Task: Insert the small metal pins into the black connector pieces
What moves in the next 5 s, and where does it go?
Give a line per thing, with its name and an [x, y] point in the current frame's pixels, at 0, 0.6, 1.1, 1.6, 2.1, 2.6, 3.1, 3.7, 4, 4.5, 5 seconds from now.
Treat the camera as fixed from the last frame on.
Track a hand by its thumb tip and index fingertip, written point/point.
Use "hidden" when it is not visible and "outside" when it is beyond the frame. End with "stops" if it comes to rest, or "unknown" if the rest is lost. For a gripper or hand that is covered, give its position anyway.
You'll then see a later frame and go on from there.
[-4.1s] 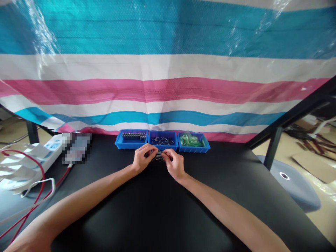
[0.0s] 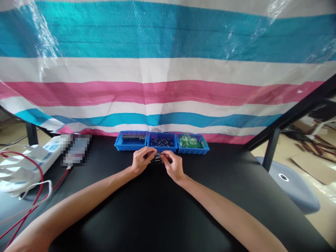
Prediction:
small black connector piece: [160, 154] [160, 153] [160, 154] [160, 152] [160, 153] [159, 153] [157, 153] [159, 152] [157, 155] [161, 153] [163, 146]
right hand: [161, 155]/[160, 155] [162, 155]/[161, 155] [162, 156]/[160, 156] [162, 155]/[160, 155] [161, 155]/[158, 155] [160, 155]/[158, 155] [160, 155]/[157, 155] [162, 156]/[159, 149] [158, 158]/[156, 159] [163, 153]/[162, 157] [164, 148]/[162, 147]

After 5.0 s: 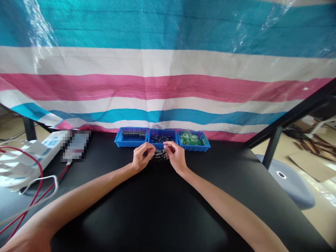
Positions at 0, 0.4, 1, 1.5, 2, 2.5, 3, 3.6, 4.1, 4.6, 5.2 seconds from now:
left hand: [154, 149]/[155, 150] [153, 149]/[154, 150] [153, 149]/[154, 150] [157, 148]/[158, 142] [157, 148]/[155, 152] [158, 150]/[160, 148] [151, 147]/[155, 146] [156, 149]/[160, 146] [157, 150]/[159, 149] stops
right hand: [165, 146]/[163, 144] [166, 156]/[164, 156] [166, 156]/[166, 157] [164, 147]/[162, 147] [163, 150]/[162, 152] [163, 149]/[162, 153] [163, 151]/[162, 153] stops

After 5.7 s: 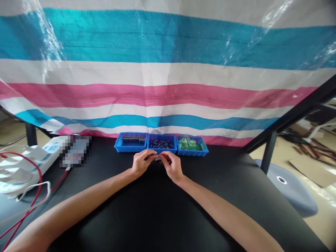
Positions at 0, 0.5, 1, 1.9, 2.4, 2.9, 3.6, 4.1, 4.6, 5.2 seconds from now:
left hand: [157, 156]/[156, 154] [156, 155]/[154, 154] [152, 153]/[152, 151] [155, 154]/[156, 154] [156, 154]/[156, 151] [156, 155]/[157, 153] [151, 153]/[154, 150] [153, 154]/[158, 150] stops

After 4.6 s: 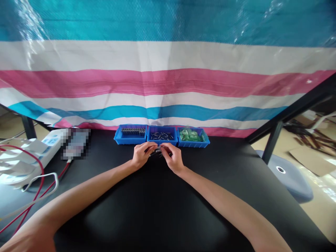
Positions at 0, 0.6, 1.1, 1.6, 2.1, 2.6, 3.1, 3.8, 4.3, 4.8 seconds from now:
small black connector piece: [159, 147] [160, 146] [159, 148] [159, 145] [157, 150] [166, 142] hidden hidden hidden hidden
right hand: [162, 149]/[159, 147] [162, 148]/[160, 150] [162, 147]/[160, 150] [163, 148]/[158, 143] [158, 151]/[157, 153] [168, 142]/[165, 144] [171, 140]/[166, 141] [159, 153]/[159, 148] [160, 152]/[158, 150] [161, 148]/[158, 146]

